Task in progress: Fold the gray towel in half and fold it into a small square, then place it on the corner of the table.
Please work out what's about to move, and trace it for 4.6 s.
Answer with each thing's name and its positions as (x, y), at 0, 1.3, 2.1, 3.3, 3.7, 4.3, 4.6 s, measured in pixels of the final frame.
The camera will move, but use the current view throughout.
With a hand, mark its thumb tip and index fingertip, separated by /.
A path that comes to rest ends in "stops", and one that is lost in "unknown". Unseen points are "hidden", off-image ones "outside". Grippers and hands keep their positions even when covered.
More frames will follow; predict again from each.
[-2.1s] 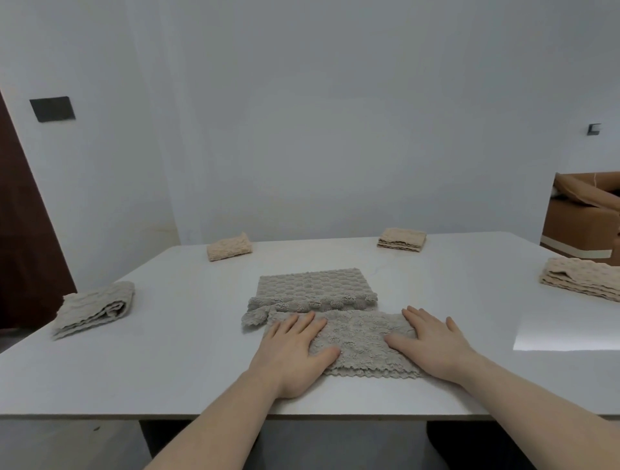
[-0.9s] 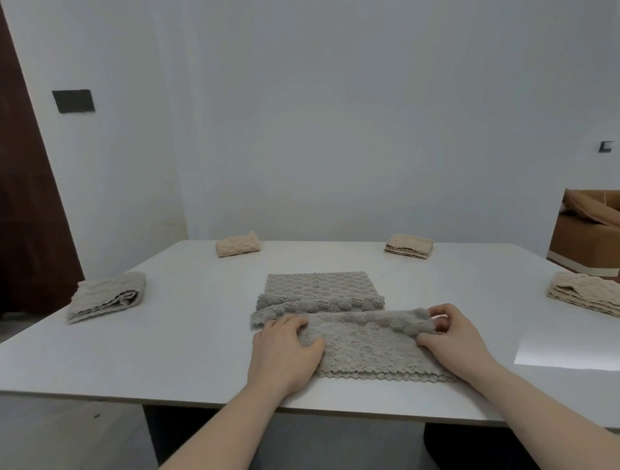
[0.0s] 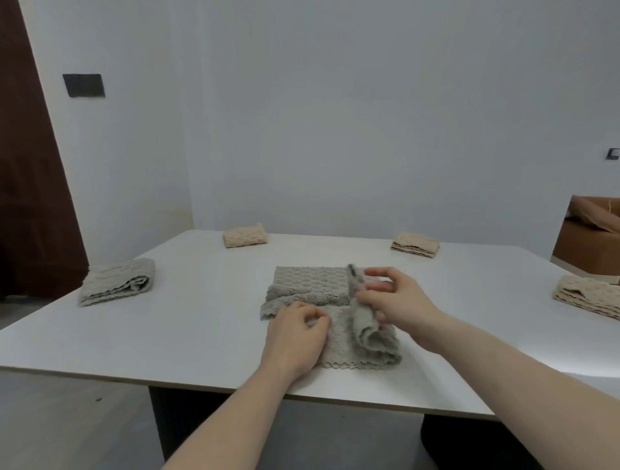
gray textured towel: (353, 334) (349, 333) (351, 332) (357, 332) (358, 343) (287, 338) (209, 329)
left hand: (327, 316)/(331, 324) (332, 320)/(328, 306) (336, 327)/(317, 300) (331, 325)/(317, 326) (329, 342)/(324, 334) (258, 324)/(245, 302) (182, 316)/(172, 285)
right hand: (357, 296)/(362, 276) (363, 333)/(361, 311) (365, 333)/(367, 303) (378, 334)/(378, 311) (379, 345)/(373, 327) (314, 338)/(313, 324) (214, 350)/(234, 317)

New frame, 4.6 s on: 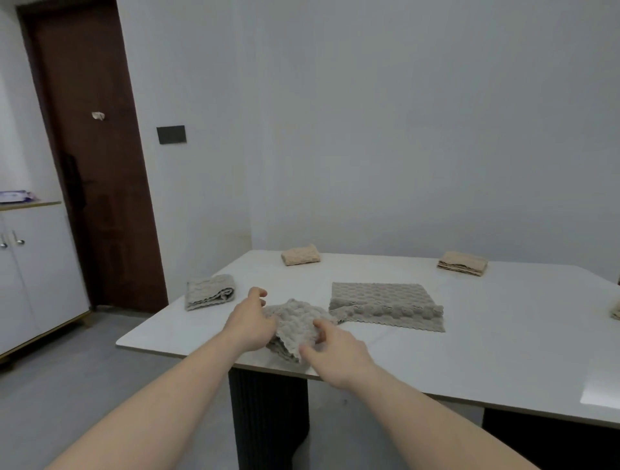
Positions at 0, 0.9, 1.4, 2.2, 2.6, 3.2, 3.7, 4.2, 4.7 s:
gray textured towel: (296, 328) (282, 324) stops
gray textured towel: (385, 304) (385, 304) (385, 304) (389, 305) (392, 313) (393, 313) (401, 330) (440, 266) (433, 320)
left hand: (274, 317)/(264, 294) (310, 330)/(305, 310) (370, 327)/(362, 313) (372, 311)/(376, 316) (379, 330)/(381, 329) (379, 326)/(374, 336) (382, 350)/(376, 367) (380, 166)/(367, 186) (375, 223)/(360, 234)
right hand: (303, 342)/(313, 320) (417, 339)/(421, 321) (422, 335)/(425, 319) (449, 323)/(445, 324) (442, 340)/(439, 327) (450, 326)/(441, 322) (459, 354)/(449, 356) (536, 175)/(524, 183) (503, 224)/(504, 229)

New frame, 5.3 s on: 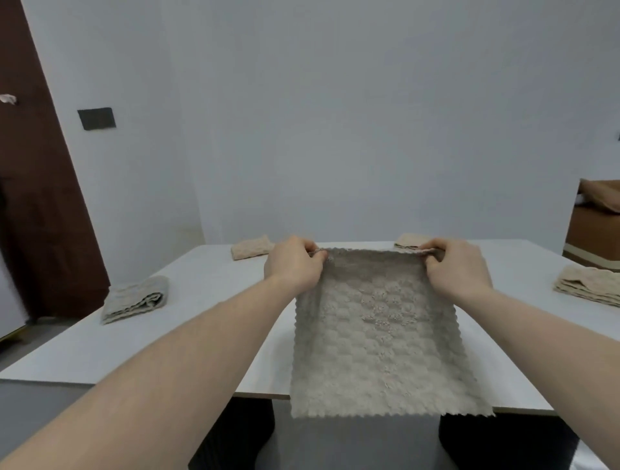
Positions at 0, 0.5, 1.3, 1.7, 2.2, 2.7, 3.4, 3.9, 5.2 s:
gray textured towel: (380, 334) (385, 329) (383, 349) (380, 341) (381, 330) (380, 330) (371, 327) (340, 330) (343, 327)
left hand: (322, 249)/(318, 262) (331, 280)/(331, 286) (340, 339)/(323, 347) (383, 346)/(367, 317) (382, 333)/(360, 307) (357, 330)/(339, 307) (322, 326)/(315, 307) (313, 315)/(316, 335) (335, 330)/(326, 306)
right hand: (432, 255)/(417, 251) (447, 291)/(429, 289) (439, 335)/(457, 359) (405, 339)/(413, 318) (408, 312)/(428, 300) (412, 310)/(434, 307) (403, 293)/(415, 286) (337, 300)/(336, 288) (357, 318)/(360, 294)

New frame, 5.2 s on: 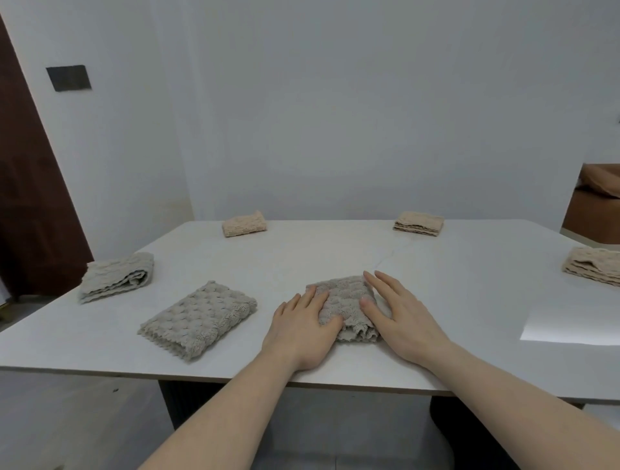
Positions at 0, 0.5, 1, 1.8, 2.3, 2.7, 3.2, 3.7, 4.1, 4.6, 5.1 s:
gray textured towel: (347, 308) (347, 310) (342, 316) (364, 347) (484, 367) (536, 353) (517, 334) stops
left hand: (338, 312)/(327, 286) (336, 313)/(326, 287) (334, 314)/(325, 286) (351, 320)/(332, 297) (507, 320)/(463, 321) (579, 305)/(535, 315) (360, 271)/(339, 269) (202, 247)/(204, 248) (125, 258)/(132, 250) (23, 271)/(43, 259) (7, 264)/(44, 252)
right hand: (363, 299)/(365, 273) (360, 310)/(357, 291) (360, 311)/(357, 290) (384, 296)/(385, 272) (550, 304)/(511, 286) (602, 290)/(545, 277) (454, 254)/(422, 251) (298, 215)/(292, 209) (260, 223)/(262, 217) (169, 245)/(191, 238) (123, 246)/(166, 240)

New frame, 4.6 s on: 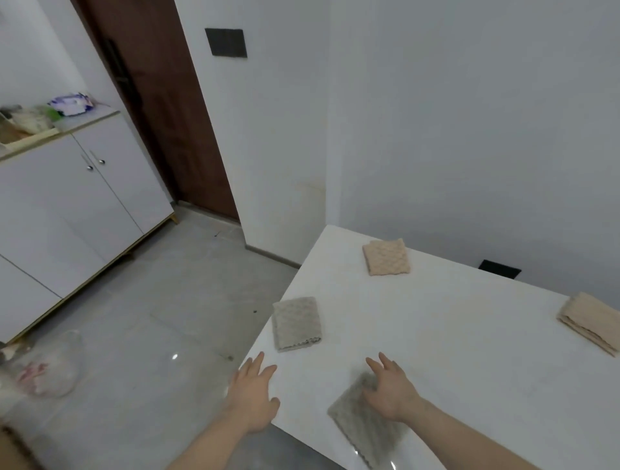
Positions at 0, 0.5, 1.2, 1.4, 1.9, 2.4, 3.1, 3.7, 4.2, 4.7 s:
folded beige towel: (387, 258) (387, 258) (387, 258) (387, 258) (387, 258) (387, 258) (400, 271) (403, 273) (406, 275) (407, 278)
left hand: (274, 394)/(272, 359) (249, 351)/(259, 323) (275, 285)/(287, 264) (279, 269)/(295, 254) (321, 255)/(335, 244) (375, 258)/(379, 245) (383, 270)/(393, 254) (386, 264)/(391, 248) (386, 263)/(390, 254) (385, 263)/(390, 257)
right hand: (364, 386)/(370, 354) (330, 375)/(351, 352) (342, 328)/(361, 311) (337, 314)/(359, 303) (354, 286)/(376, 277) (386, 292)/(405, 290) (396, 299)/(412, 293) (410, 280)/(421, 274) (413, 281)/(423, 268) (402, 286)/(413, 275)

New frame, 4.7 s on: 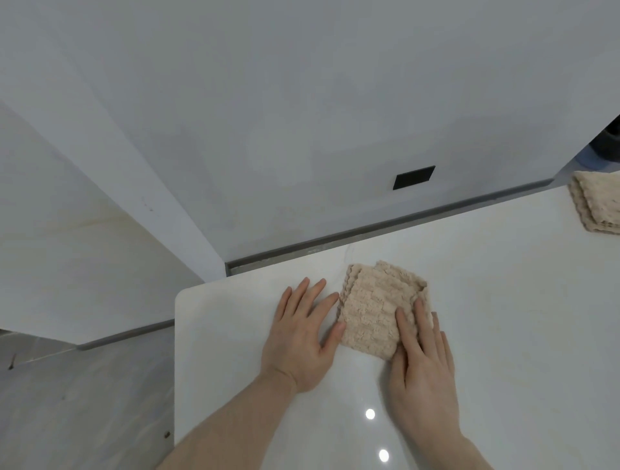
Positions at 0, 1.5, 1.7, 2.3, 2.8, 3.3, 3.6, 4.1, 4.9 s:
folded beige towel: (383, 308) (419, 300) (421, 298) (412, 295) (414, 297) (414, 288) (417, 287) (414, 285) (410, 297)
left hand: (340, 319)/(334, 291) (335, 322)/(332, 295) (335, 322)/(332, 295) (341, 332)/(336, 293) (386, 339)/(390, 295) (387, 338)/(390, 288) (389, 334)/(397, 300) (387, 335)/(395, 299) (380, 347)/(394, 304)
right hand: (402, 349)/(401, 308) (406, 319)/(409, 280) (387, 310)/(411, 275) (419, 323)/(432, 286) (438, 328)/(449, 297) (443, 314)/(441, 289) (439, 329)/(433, 309) (432, 325)/(431, 303) (429, 347)/(432, 307)

